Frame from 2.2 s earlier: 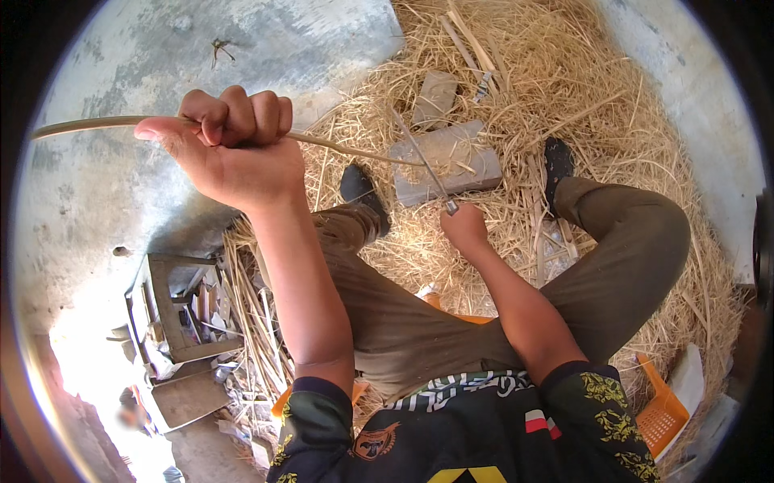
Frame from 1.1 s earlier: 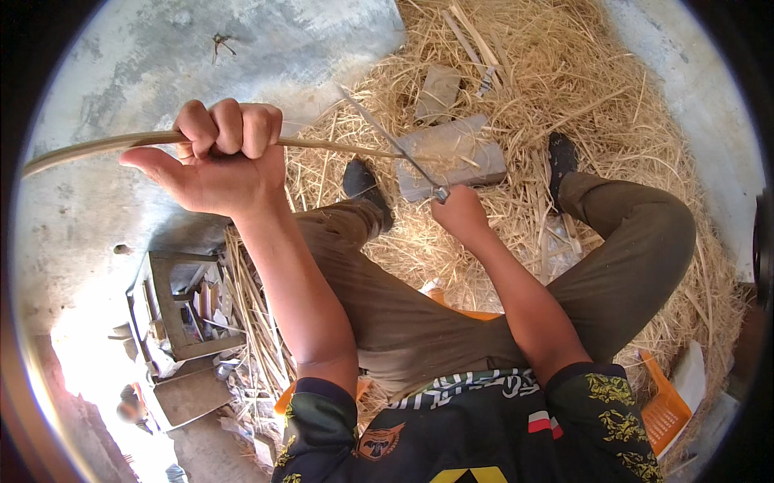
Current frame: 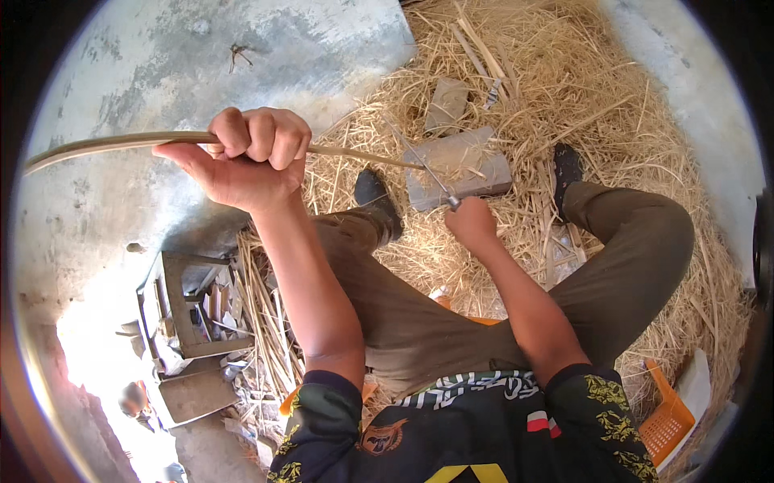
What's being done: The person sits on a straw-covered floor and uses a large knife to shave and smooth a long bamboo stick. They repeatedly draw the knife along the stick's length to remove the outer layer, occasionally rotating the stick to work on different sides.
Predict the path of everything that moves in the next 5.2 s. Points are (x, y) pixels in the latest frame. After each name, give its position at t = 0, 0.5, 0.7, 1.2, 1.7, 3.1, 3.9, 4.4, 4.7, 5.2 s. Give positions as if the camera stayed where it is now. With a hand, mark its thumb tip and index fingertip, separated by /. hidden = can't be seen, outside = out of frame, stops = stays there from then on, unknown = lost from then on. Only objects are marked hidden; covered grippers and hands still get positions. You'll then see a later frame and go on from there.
long thin bamboo stick: (319, 150) (310, 151) (312, 154) (297, 151) (301, 153) (301, 153) (288, 151) stops
large long-bladed knife: (428, 170) (428, 173) (423, 178) (407, 172) (414, 166) (435, 174) (455, 180) (452, 188) (457, 178) (455, 188)
left hand: (153, 159)/(229, 152) (151, 166)/(224, 158) (153, 166)/(227, 160) (148, 167)/(223, 155) (148, 173)/(222, 160) (151, 175)/(225, 159) (147, 182)/(216, 164) (155, 159)/(228, 150) (153, 156)/(223, 145) (153, 153)/(221, 149)
right hand: (449, 213)/(458, 217) (449, 214)/(458, 215) (450, 217)/(459, 219) (442, 215)/(451, 217) (445, 216)/(452, 220) (456, 220)/(464, 221) (464, 224)/(470, 229) (468, 223)/(476, 228) (469, 223)/(477, 231) (469, 228)/(477, 237)

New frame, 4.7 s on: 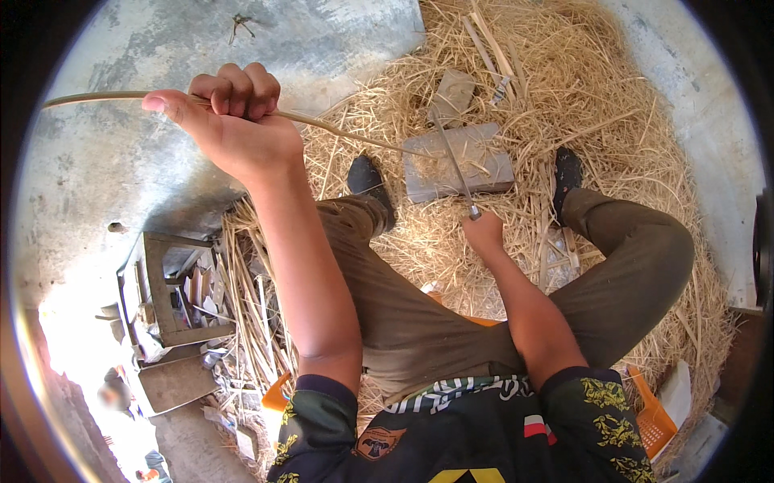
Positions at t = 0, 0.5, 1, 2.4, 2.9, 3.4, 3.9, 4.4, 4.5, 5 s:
long thin bamboo stick: (298, 118) (297, 122) (301, 118) (252, 137) (204, 181) (203, 174) (338, 102) (366, 95) (367, 92) (372, 85)
large long-bladed knife: (457, 171) (454, 181) (449, 119) (445, 180) (455, 188) (522, 149) (448, 136) (457, 141) (458, 147) (447, 147)
left hand: (138, 122)/(220, 114) (138, 120)/(217, 119) (131, 128)/(225, 112) (80, 169)/(153, 154) unknown
right hand: (467, 218)/(473, 227) (466, 224)/(473, 233) (458, 191)/(466, 202) (459, 223)/(467, 229) (471, 236)/(479, 238) (490, 194)/(495, 203) (459, 203)/(465, 217) (462, 201)/(466, 211) (462, 201)/(466, 210) (454, 203)/(459, 211)

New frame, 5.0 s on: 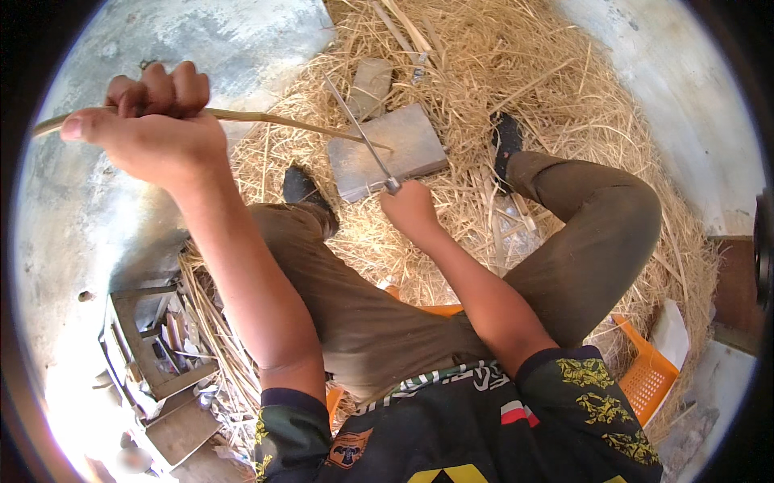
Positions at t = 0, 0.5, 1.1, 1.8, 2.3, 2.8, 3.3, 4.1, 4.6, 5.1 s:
long thin bamboo stick: (239, 116) (239, 118) (215, 127) (214, 133) (220, 134) (213, 146) (210, 146) (205, 140) (206, 134) (218, 133)
large long-bladed knife: (366, 141) (372, 137) (341, 129) (319, 131) (338, 132) (331, 145) (315, 140) (376, 153) (357, 148) (377, 152)
left hand: (57, 144)/(140, 115) (53, 152)/(150, 114) (64, 149)/(145, 130) (70, 151)/(136, 144) (72, 148)/(137, 146) (70, 162)/(133, 153) (66, 168)/(131, 157) (67, 156)/(132, 153) (59, 160)/(138, 145) (57, 174)/(144, 143)
right hand: (385, 198)/(393, 204) (392, 193)/(400, 200) (377, 192)/(385, 200) (361, 193)/(372, 203) (370, 193)/(381, 199) (365, 192)/(376, 196) (369, 193)/(379, 197) (398, 203)/(405, 206) (382, 193)/(391, 199) (397, 201)/(406, 206)

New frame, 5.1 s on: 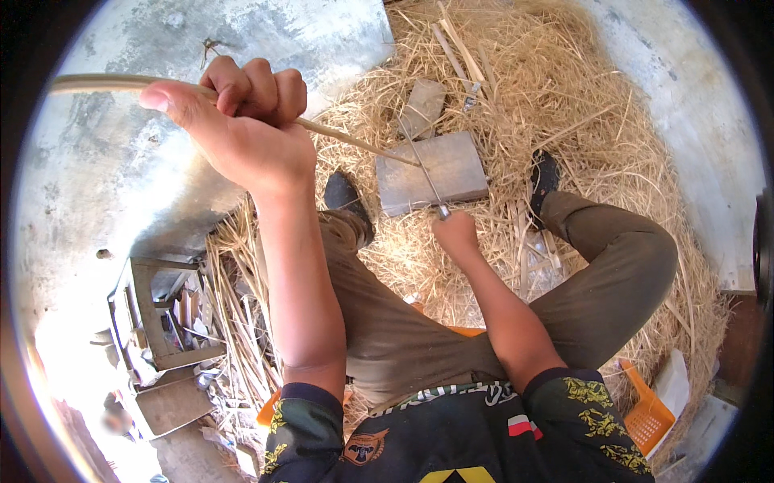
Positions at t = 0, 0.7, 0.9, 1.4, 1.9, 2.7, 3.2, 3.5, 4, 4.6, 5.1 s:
long thin bamboo stick: (312, 126) (301, 135) (301, 133) (292, 130) (292, 132) (300, 125) (303, 125) (294, 125) (311, 127) (289, 118) (317, 117)
large long-bladed knife: (423, 171) (412, 167) (423, 173) (435, 178) (432, 179) (431, 171) (434, 176) (440, 175) (430, 171) (458, 159) (441, 167)
left hand: (132, 116)/(229, 115) (130, 125)/(217, 124) (132, 119)/(216, 121) (138, 114)/(214, 119) (142, 113)/(215, 120) (139, 103)/(222, 113) (144, 98)/(225, 109) (140, 97)/(223, 107) (139, 101)/(226, 112) (117, 130)/(206, 118) (144, 94)/(238, 101)
right hand: (436, 221)/(443, 227) (429, 219)/(437, 225) (434, 222)/(441, 228) (444, 227)/(451, 232) (445, 228)/(451, 232) (442, 213)/(448, 217) (442, 218)/(448, 220) (449, 227)/(455, 232) (445, 217)/(454, 222) (455, 212)/(461, 222) (450, 223)/(455, 229)

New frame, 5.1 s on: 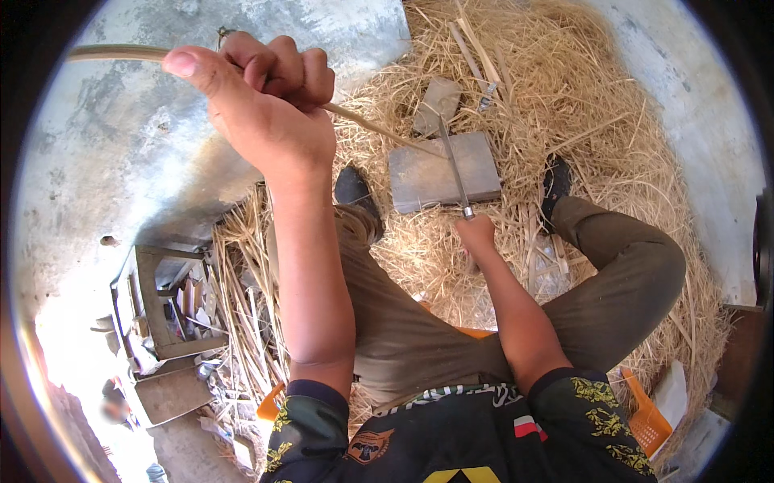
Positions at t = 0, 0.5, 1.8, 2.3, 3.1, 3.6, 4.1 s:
long thin bamboo stick: (341, 111) (333, 119) (321, 124) (309, 113) (299, 131) (288, 128) (280, 136)
large long-bladed knife: (453, 167) (444, 170) (447, 188) (453, 169) (439, 183) (441, 174) (442, 160)
left hand: (158, 77)/(256, 90) (163, 63)/(260, 88) (169, 52)/(253, 80) (173, 58)/(251, 76) (159, 90)/(217, 106) (153, 99)/(209, 112) (145, 118)/(206, 120)
right hand: (460, 223)/(465, 229) (456, 222)/(462, 227) (462, 240)/(470, 246) (455, 225)/(461, 233) (453, 229)/(461, 237) (449, 224)/(457, 228) (449, 219)/(455, 226)

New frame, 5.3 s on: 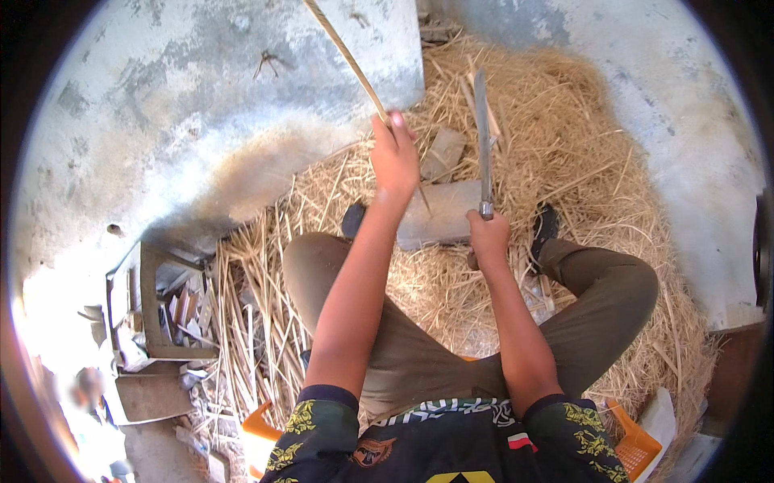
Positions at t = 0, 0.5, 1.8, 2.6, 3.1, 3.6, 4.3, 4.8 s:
long thin bamboo stick: (360, 76) (518, 115) (530, 269) (491, 210) (481, 225) (487, 218) (472, 224) (446, 155)
large long-bladed knife: (484, 147) (612, 62) (677, 136) (465, 168) (467, 174) (490, 155) (447, 204) (431, 129)
left hand: (396, 119)/(397, 119) (492, 165)/(497, 160) (503, 318)/(501, 316) (481, 228)/(488, 242) (479, 251)/(484, 258) (475, 230)/(482, 246) (463, 240)/(477, 248) (445, 164)/(452, 180)
right hand: (471, 212)/(475, 228) (591, 150)/(596, 177) (611, 179)/(602, 179) (541, 199)/(543, 188) (542, 203)/(548, 198) (559, 196)/(564, 193) (528, 215)/(533, 209) (519, 129)/(519, 119)

